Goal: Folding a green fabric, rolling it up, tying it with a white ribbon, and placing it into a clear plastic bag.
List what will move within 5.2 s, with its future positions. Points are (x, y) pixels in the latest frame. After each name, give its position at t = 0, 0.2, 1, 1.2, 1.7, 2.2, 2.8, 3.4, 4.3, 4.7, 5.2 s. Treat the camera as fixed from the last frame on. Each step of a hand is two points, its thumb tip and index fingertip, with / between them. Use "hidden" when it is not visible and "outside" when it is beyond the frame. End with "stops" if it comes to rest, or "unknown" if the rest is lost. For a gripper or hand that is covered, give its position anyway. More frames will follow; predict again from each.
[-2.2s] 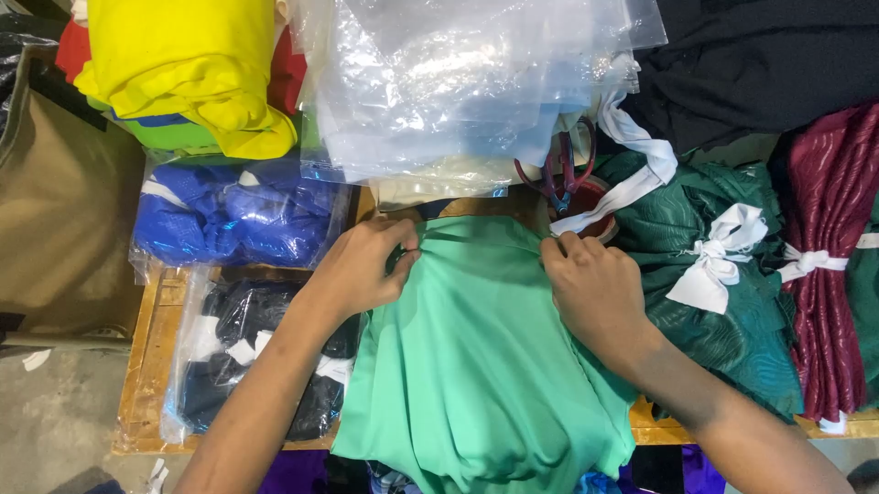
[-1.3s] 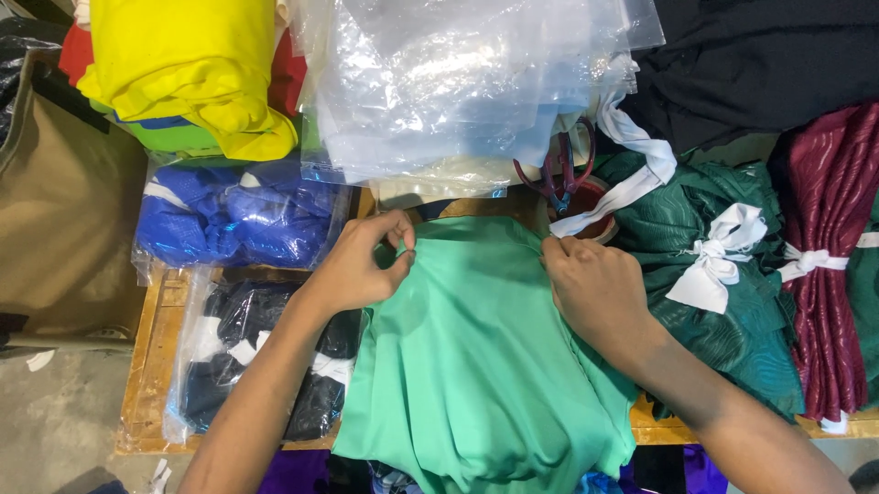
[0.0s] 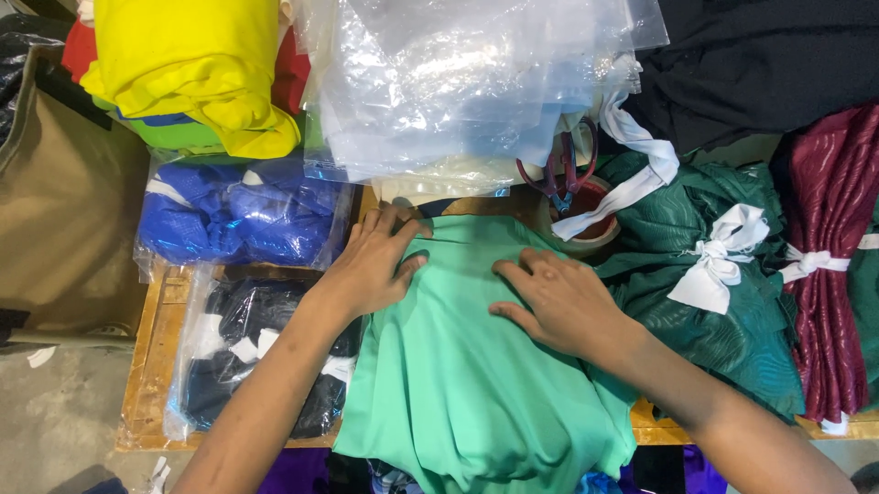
mint green fabric stack: (483, 354) (484, 354) (485, 364) (484, 362) (485, 352) (485, 358) (486, 362) (486, 353) (493, 330) (493, 341) (503, 387)
left hand: (421, 260)/(423, 242) (419, 256)/(421, 227) (416, 267)/(438, 249) (410, 257)/(428, 245) (408, 230)/(426, 225) (413, 241)/(432, 240) (418, 263)/(422, 248) (406, 244)/(426, 232) (399, 209)/(416, 179) (397, 239)/(415, 216) (408, 320)/(427, 328)
right hand: (493, 304)/(500, 272) (509, 284)/(516, 262) (519, 280)/(511, 225) (540, 272)/(537, 250) (563, 242)/(546, 224) (556, 253)/(543, 249) (539, 277)/(537, 256) (563, 250)/(557, 253) (582, 191)/(569, 182) (578, 234)/(564, 215) (606, 328)/(585, 325)

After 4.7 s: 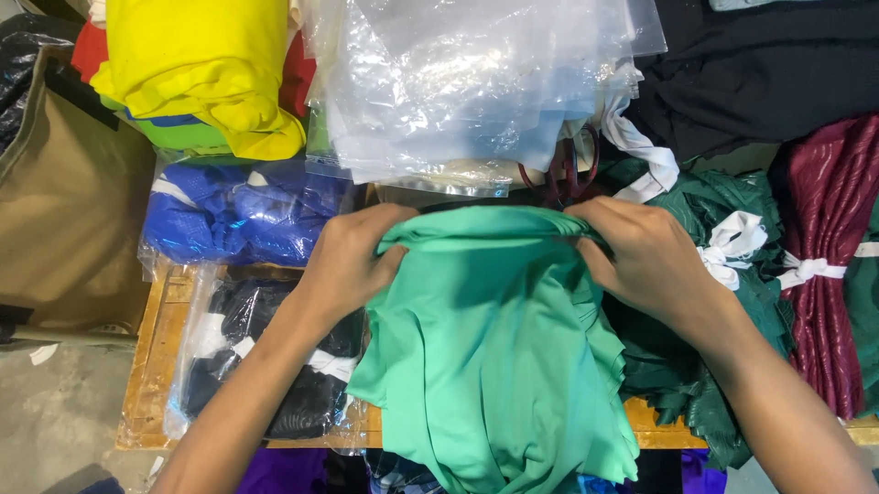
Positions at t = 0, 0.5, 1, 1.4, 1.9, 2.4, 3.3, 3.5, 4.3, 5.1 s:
mint green fabric stack: (494, 343) (504, 388) (502, 401) (497, 403) (496, 403) (494, 402) (495, 398) stops
left hand: (401, 240)/(419, 217) (411, 320)/(430, 328) (418, 387)/(436, 398) (403, 412)/(424, 422) (413, 476)/(428, 456) (448, 341)/(454, 297) (442, 334)/(432, 337) (430, 310)/(411, 339) (426, 317)/(449, 305) (403, 308)/(419, 297)
right hand: (580, 238)/(566, 219) (606, 331)/(586, 328) (597, 402)/(576, 393) (588, 425)/(566, 411) (581, 474)/(583, 467) (528, 353)/(527, 305) (551, 338)/(565, 341) (554, 328)/(570, 336) (543, 328)/(566, 332) (548, 326)/(566, 330)

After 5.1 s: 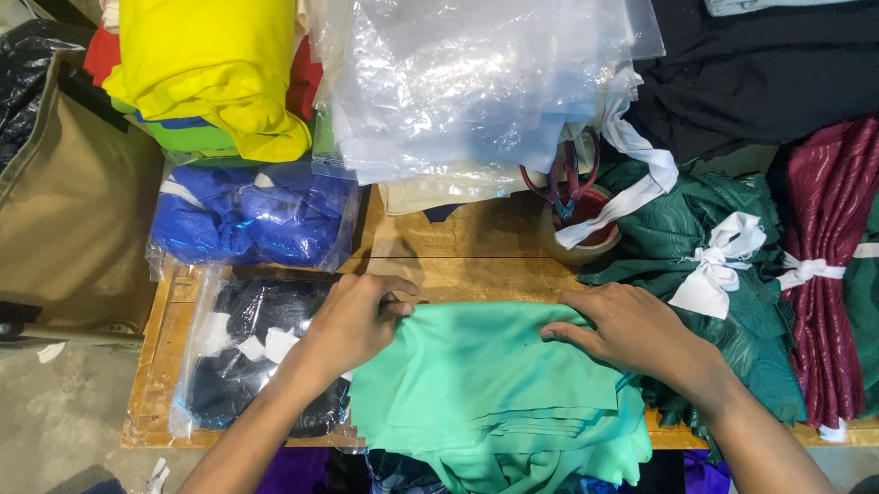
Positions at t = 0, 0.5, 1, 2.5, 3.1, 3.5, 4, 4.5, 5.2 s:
mint green fabric stack: (499, 392) (500, 391) (498, 394) (505, 362) (506, 358) (507, 371) (506, 391) (508, 387) (506, 259)
left hand: (406, 307)/(422, 297) (391, 285)/(395, 282) (435, 356)/(427, 323) (422, 281)/(418, 273) (425, 272)/(419, 256) (392, 320)/(416, 288) (413, 357)/(418, 365) (393, 369)/(421, 341) (354, 243)/(364, 187)
right hand: (549, 326)/(567, 330) (548, 321)/(572, 324) (544, 362)/(561, 334) (572, 296)/(572, 271) (591, 286)/(581, 255) (615, 311)/(592, 280) (611, 365)/(600, 365) (616, 373)/(598, 342) (656, 223)/(669, 176)

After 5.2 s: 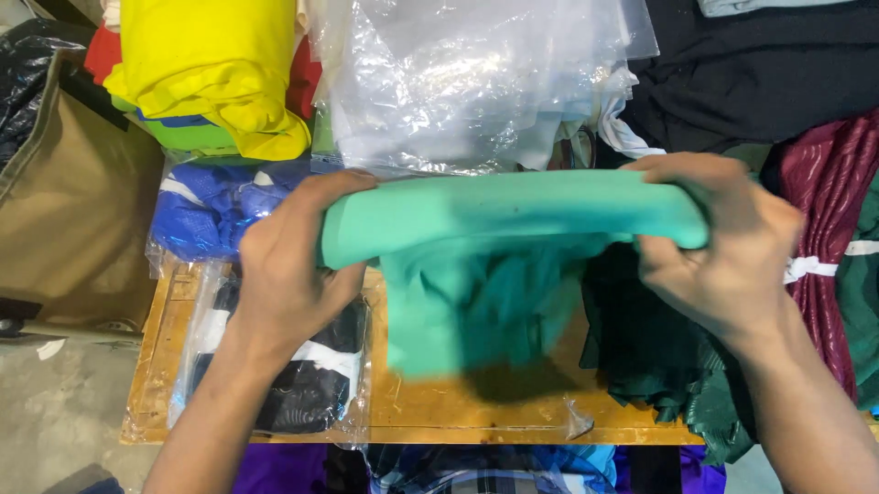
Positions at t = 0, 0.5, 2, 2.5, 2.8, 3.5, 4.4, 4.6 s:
mint green fabric stack: (501, 254) (525, 364) (475, 324) (474, 325) (475, 324) (486, 328) (490, 336) (492, 335)
left hand: (351, 238)/(361, 182) (302, 383)/(359, 307) (470, 424)/(455, 332) (433, 461)/(455, 345) (410, 478)/(451, 359) (406, 285)/(429, 253) (394, 250)/(398, 215) (385, 257)/(388, 225)
right hand: (650, 219)/(662, 172) (737, 350)/(725, 380) (513, 395)/(551, 375) (549, 381)/(561, 389) (571, 382)/(576, 372) (541, 308)/(545, 264) (570, 258)/(556, 225) (593, 260)/(575, 227)

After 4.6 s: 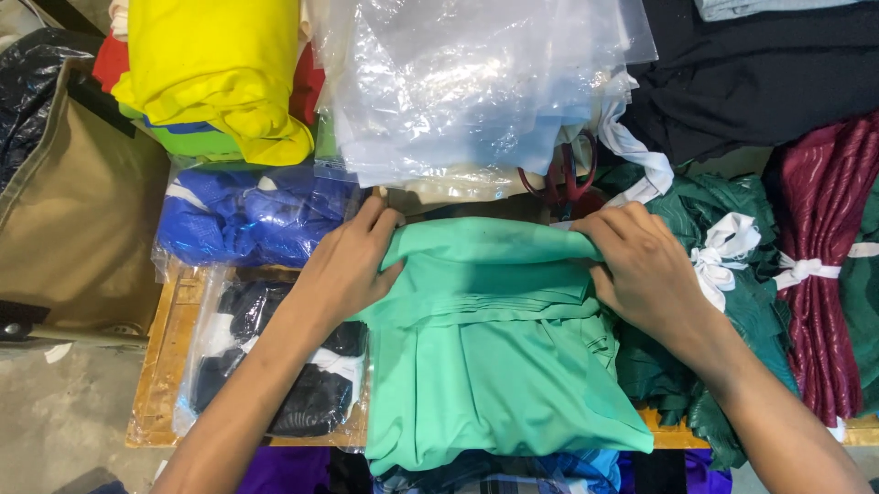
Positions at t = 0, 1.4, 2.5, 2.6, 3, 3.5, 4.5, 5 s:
mint green fabric stack: (494, 339) (493, 373) stops
left hand: (389, 261)/(392, 229) (452, 361)/(449, 301) (400, 333)/(412, 284) (396, 333)/(410, 284) (348, 336)/(377, 289) (368, 312)/(385, 306) (406, 303)/(409, 263) (461, 334)/(447, 275)
right hand: (595, 264)/(577, 231) (524, 384)/(529, 322) (526, 371)/(551, 291) (526, 371)/(550, 291) (526, 371)/(550, 291) (527, 369)/(550, 290) (521, 365)/(544, 291) (517, 365)/(535, 286)

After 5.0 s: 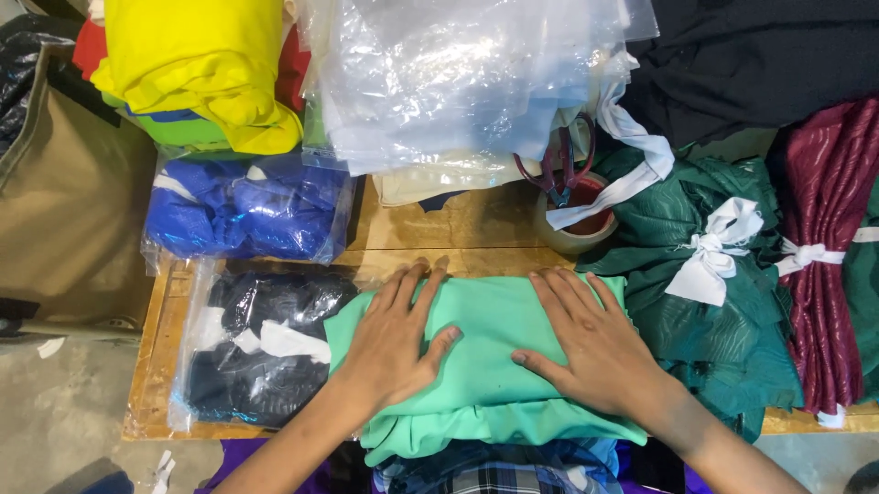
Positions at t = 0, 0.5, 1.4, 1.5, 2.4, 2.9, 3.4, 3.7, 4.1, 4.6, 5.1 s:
mint green fabric stack: (486, 364) (488, 365) (490, 366) (491, 365) (489, 360) (490, 358) (490, 328) (489, 324) (497, 330) (494, 342) (496, 342)
left hand: (456, 325)/(442, 265) (440, 313)/(435, 277) (408, 292)/(398, 314) (405, 292)/(387, 314) (363, 275)/(384, 268) (431, 316)/(424, 269) (405, 278)/(410, 252) (398, 271)/(402, 239) (394, 305)/(403, 307) (385, 367)/(418, 359) (445, 370)/(447, 332)
right hand: (514, 355)/(531, 275) (550, 347)/(542, 289) (549, 338)/(550, 285) (548, 338)/(549, 286) (552, 311)/(562, 282) (553, 321)/(552, 280) (577, 272)/(567, 232) (585, 267)/(574, 233) (589, 316)/(575, 325) (591, 373)/(567, 372) (543, 406)/(546, 359)

